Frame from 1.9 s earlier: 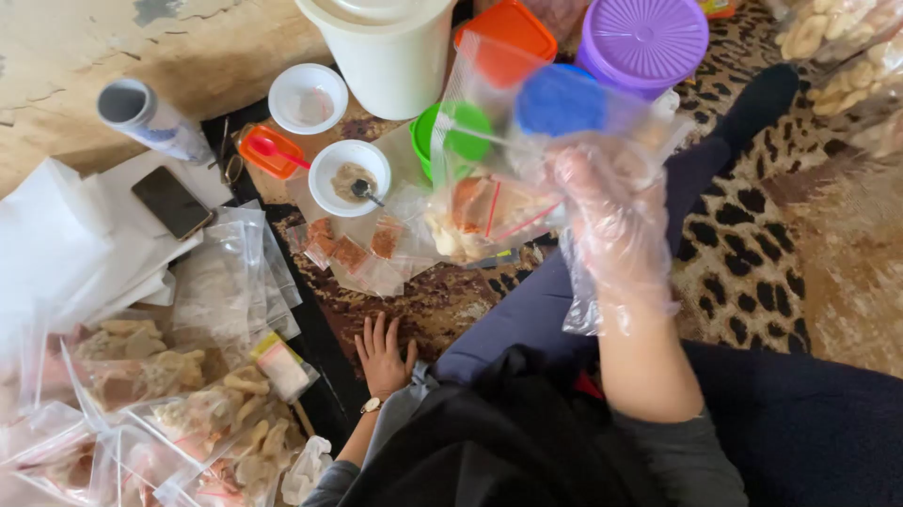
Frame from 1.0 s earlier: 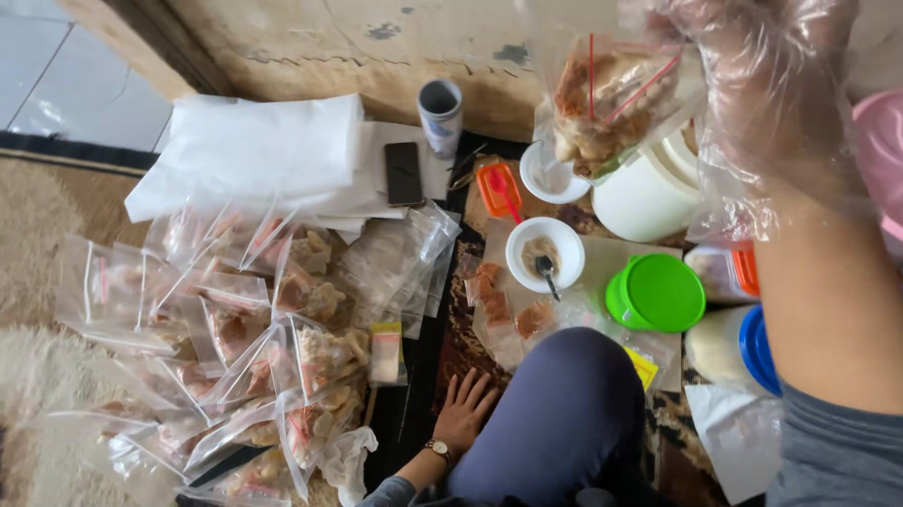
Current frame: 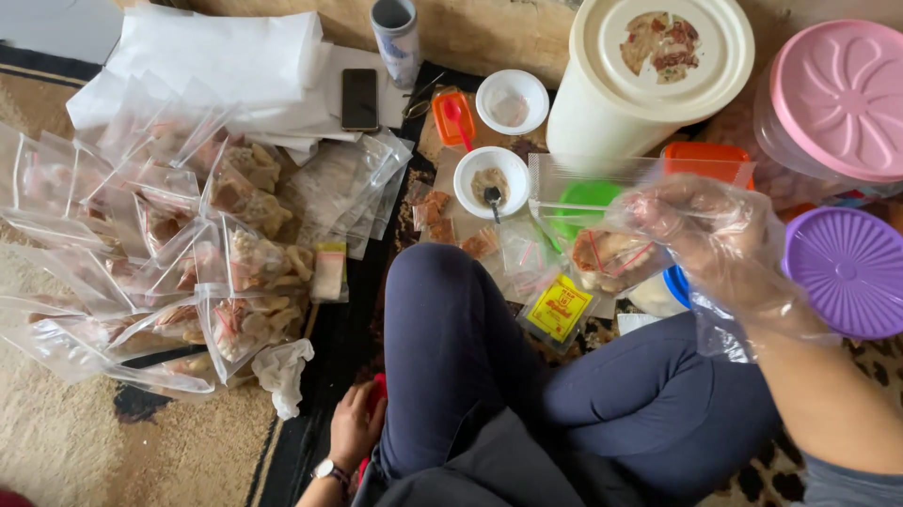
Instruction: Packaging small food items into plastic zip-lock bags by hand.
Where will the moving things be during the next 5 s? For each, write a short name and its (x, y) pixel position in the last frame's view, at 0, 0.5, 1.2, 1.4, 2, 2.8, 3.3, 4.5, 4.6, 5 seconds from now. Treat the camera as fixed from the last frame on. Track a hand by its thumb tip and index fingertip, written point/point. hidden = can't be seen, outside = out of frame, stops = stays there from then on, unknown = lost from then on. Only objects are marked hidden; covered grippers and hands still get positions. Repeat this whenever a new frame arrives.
clear zip-lock bag of snacks and seasoning sachets: (614, 232) (504, 171) (538, 157) (619, 191) (541, 258) (536, 260) (527, 265) stops
left hand: (384, 398)/(379, 382) (388, 394)/(392, 366) (387, 401)/(392, 373) (370, 378)/(373, 360) (512, 267)/(511, 246) (507, 251)/(507, 258) (507, 258)/(512, 264) (525, 270)/(522, 271) stops
right hand: (638, 203)/(629, 204) (537, 152)/(535, 157) (576, 125)/(567, 124) (656, 162)/(649, 157) (564, 244)/(561, 245) (552, 239)/(550, 248) (547, 252)/(549, 258) (539, 258)/(540, 264) stops

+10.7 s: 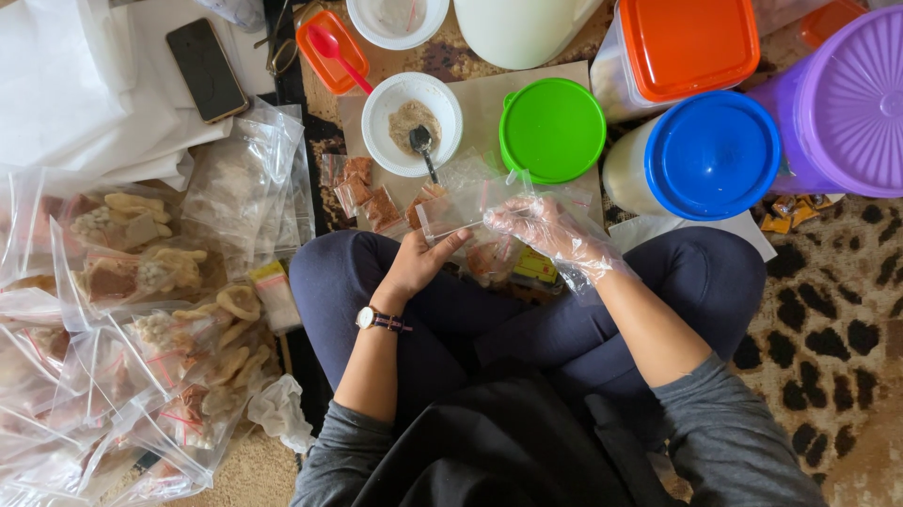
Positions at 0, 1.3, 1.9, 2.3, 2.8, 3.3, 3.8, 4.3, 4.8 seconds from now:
clear zip-lock bag of snacks and seasoning sachets: (478, 231) (478, 231) (480, 230) (478, 229) (472, 227) (472, 236) (498, 233) (492, 226) (493, 221)
left hand: (470, 228)/(469, 237) (469, 228)/(469, 236) (468, 230)/(469, 235) (468, 227)/(471, 232) (461, 227)/(471, 228) (455, 223)/(466, 225) (481, 209)/(483, 209) (477, 205)/(477, 205) (474, 204)/(477, 207)
right hand: (498, 210)/(505, 217) (491, 209)/(501, 216) (489, 209)/(498, 216) (492, 207)/(495, 214) (482, 206)/(482, 210) (489, 213)/(478, 201) (493, 222)/(492, 212) (484, 210)/(488, 209) (483, 206)/(487, 206)

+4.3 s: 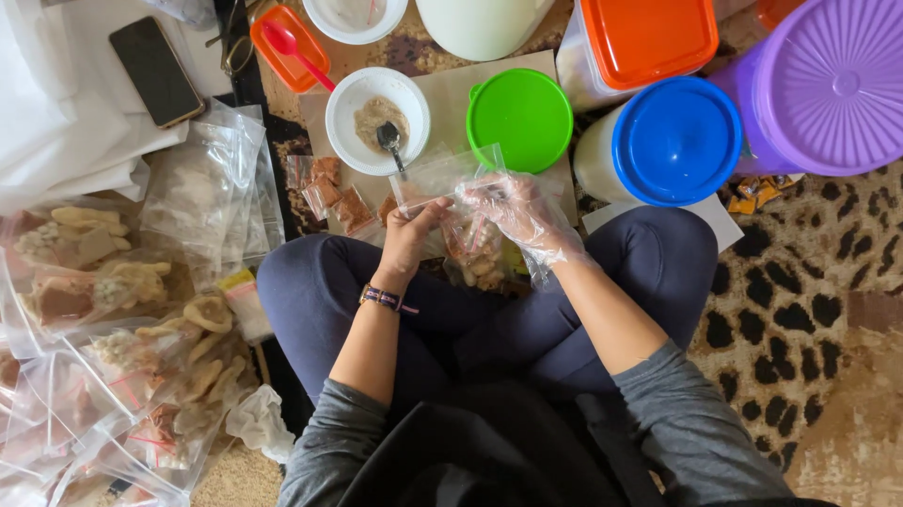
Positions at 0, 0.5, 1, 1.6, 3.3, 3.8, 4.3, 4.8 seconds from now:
left hand: (448, 199)/(449, 198) (445, 197)/(449, 200) (435, 186)/(448, 197) (431, 196)/(452, 206) (420, 199)/(441, 203) (416, 203)/(417, 207) (415, 202)/(415, 207) (444, 212)/(443, 212)
right hand: (453, 203)/(459, 202) (452, 200)/(456, 199) (454, 175)/(458, 184) (480, 184)/(482, 202) (474, 193)/(470, 184) (496, 171)/(501, 176) (494, 186)/(491, 187) (474, 192)/(470, 193)

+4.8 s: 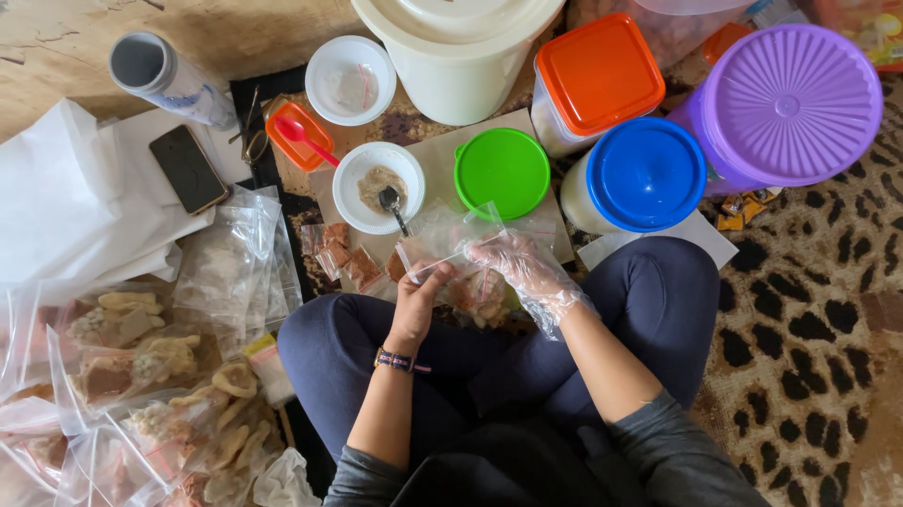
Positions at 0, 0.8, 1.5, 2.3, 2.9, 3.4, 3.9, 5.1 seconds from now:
clear zip-lock bag of snacks and seasoning sachets: (467, 270) (463, 270) (463, 265) (472, 277) (481, 283) (477, 290) (466, 287) (452, 282)
left hand: (446, 267)/(446, 267) (431, 260)/(441, 269) (434, 259)/(451, 263) (414, 388)/(423, 297) (368, 356)/(337, 308) (366, 421)/(302, 413) (431, 291)/(390, 269) (435, 282)/(440, 278)
right hand: (469, 246)/(468, 246) (477, 241)/(454, 250) (477, 231)/(461, 236) (490, 241)/(469, 245) (496, 248)/(479, 255) (479, 255)/(474, 265) (475, 258)/(470, 267) (472, 244)/(457, 255)

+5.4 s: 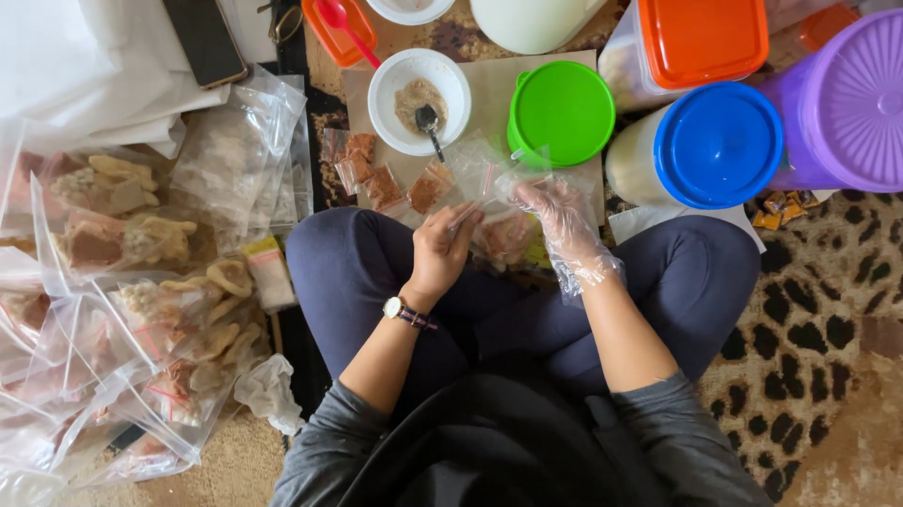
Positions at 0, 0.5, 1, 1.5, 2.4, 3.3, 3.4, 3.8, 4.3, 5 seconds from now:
left hand: (478, 216)/(480, 209) (472, 222)/(479, 208) (458, 217)/(464, 216) (450, 215)/(455, 217) (447, 219)/(449, 223) (448, 218)/(449, 222) stops
right hand: (521, 192)/(514, 186) (534, 174)/(506, 195) (530, 173)/(515, 187) (522, 179)/(518, 186) stops

